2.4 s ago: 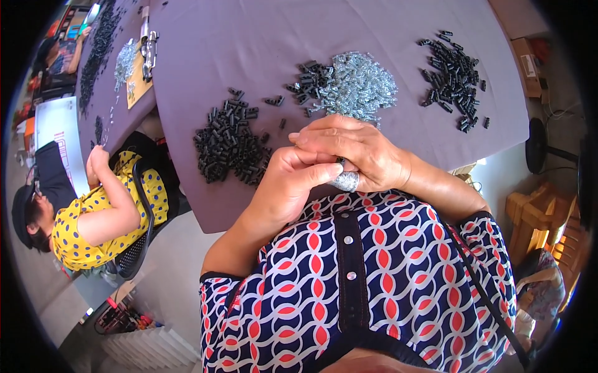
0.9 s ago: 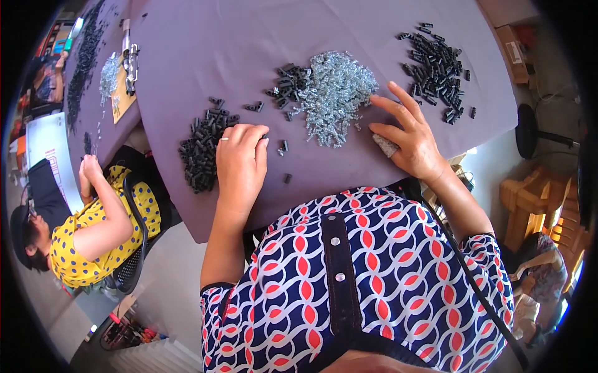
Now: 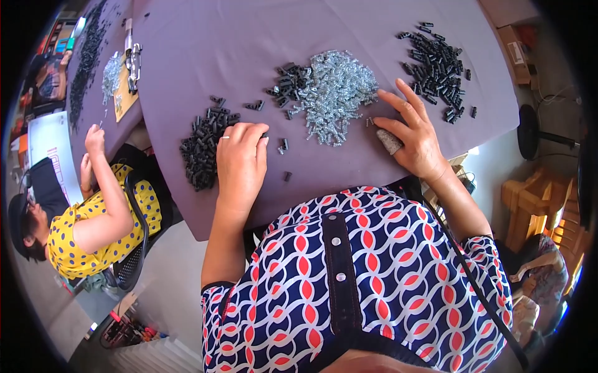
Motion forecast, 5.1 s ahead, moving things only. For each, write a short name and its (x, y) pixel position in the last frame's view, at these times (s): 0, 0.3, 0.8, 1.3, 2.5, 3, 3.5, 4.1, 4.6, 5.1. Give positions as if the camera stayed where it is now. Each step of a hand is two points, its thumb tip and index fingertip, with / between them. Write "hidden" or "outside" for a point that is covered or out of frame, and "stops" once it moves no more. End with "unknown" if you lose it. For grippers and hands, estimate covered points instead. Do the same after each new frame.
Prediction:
black plastic tube: (264, 135) (265, 135) (264, 136) (272, 138) (304, 142) (318, 183) (251, 155) (295, 147) (302, 149) (307, 151)
small metal spring: (369, 121) (370, 121) (373, 121) (373, 121) (312, 140) hidden hidden hidden hidden hidden
small black plastic cap: hidden hidden hidden hidden hidden (270, 139) (283, 140) (302, 142) (307, 148) hidden
left hand: (264, 139)/(265, 129) (264, 139)/(264, 128) (263, 139)/(264, 128) (270, 140)/(270, 129) (303, 151)/(302, 137) (311, 185)/(314, 175) (250, 160)/(251, 151) (290, 153)/(293, 144) (298, 153)/(300, 146) (296, 154)/(305, 150)
right hand: (388, 133)/(379, 120) (380, 133)/(375, 121) (393, 126)/(385, 113) (389, 125)/(388, 114) (322, 147)/(320, 133) (326, 184)/(323, 170) (275, 144)/(271, 139) (312, 145)/(304, 137) (325, 146)/(309, 140) (328, 152)/(295, 134)

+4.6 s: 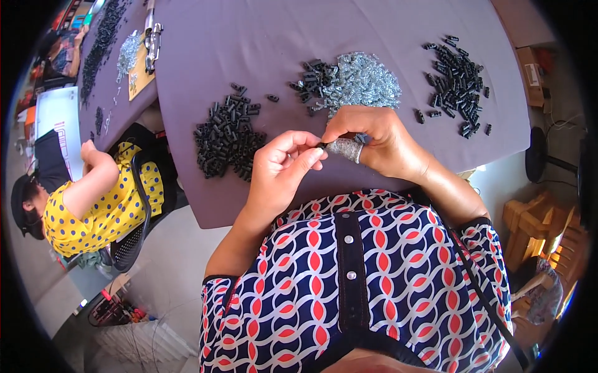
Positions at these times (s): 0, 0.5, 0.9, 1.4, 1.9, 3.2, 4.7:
black plastic tube: (320, 146) (325, 149) (328, 135) (334, 150) (337, 156) hidden hidden
black plastic tube: hidden hidden hidden hidden hidden (296, 119) (340, 175)
left hand: (315, 150)/(318, 143) (313, 151)/(322, 148) (317, 137)/(324, 132) (320, 147)/(338, 145) (323, 150)/(336, 146) (290, 121)/(293, 107) (331, 170)/(337, 163)
right hand: (344, 146)/(329, 138) (346, 152)/(316, 130) (333, 149)/(320, 109) (324, 165)/(318, 128) (330, 165)/(320, 131) (405, 140)/(393, 124) (355, 179)/(343, 166)

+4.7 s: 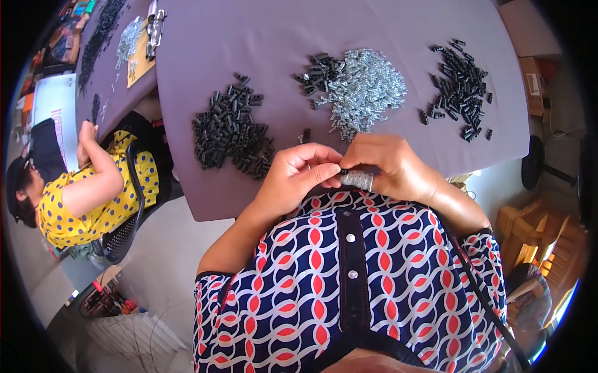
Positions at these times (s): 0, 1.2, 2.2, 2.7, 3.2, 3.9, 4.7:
black plastic tube: (342, 172) (285, 143) (287, 136) (312, 137) (315, 140) (325, 129) (327, 139)
small black plastic cap: hidden hidden (308, 127) (318, 132) (320, 139) hidden hidden
left hand: (334, 166)/(340, 159) (276, 148)/(284, 142) (275, 131)/(293, 146) (302, 134)/(313, 140) (307, 136)/(316, 149) (314, 125)/(329, 129) (313, 134)/(335, 136)
right hand: (357, 176)/(346, 163) (326, 116)/(316, 109) (318, 134)/(312, 125) (327, 137)/(324, 129) (349, 146)/(330, 136) (328, 151)/(319, 101) (329, 157)/(313, 112)

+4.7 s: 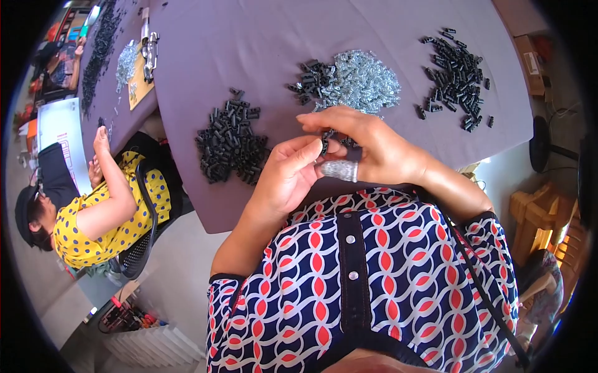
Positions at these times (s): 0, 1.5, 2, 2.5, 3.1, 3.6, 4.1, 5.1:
black plastic tube: (305, 141) (305, 141) (305, 141) (303, 144) (310, 149) (307, 144) (308, 146) (317, 149)
left hand: (310, 142)/(332, 141) (320, 156)/(335, 151) (285, 136)/(285, 125) (302, 150)/(302, 135) (311, 152)/(305, 146) (307, 148)/(302, 141) (306, 149)/(302, 140) (314, 156)/(317, 145)
right hand: (328, 163)/(308, 121) (333, 165)/(319, 137) (374, 132)/(368, 102) (416, 118)/(415, 91) (390, 165)/(377, 153) (395, 151)/(387, 133) (396, 150)/(383, 133) (398, 150)/(386, 138)

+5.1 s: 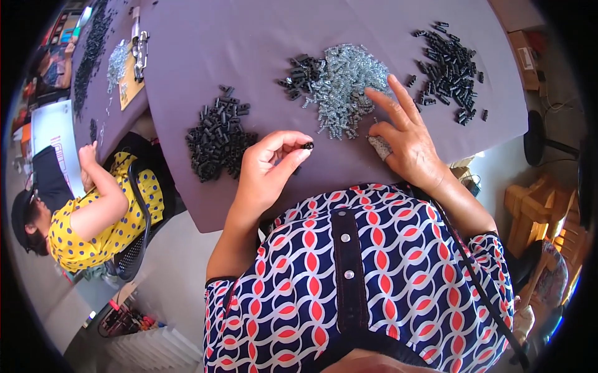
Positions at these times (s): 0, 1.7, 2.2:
black plastic tube: (307, 145) (293, 151) hidden
left hand: (304, 152)/(307, 141) (283, 154)/(292, 147) unknown
right hand: (391, 145)/(377, 133) (305, 96)/(296, 90) (305, 95)/(292, 92)

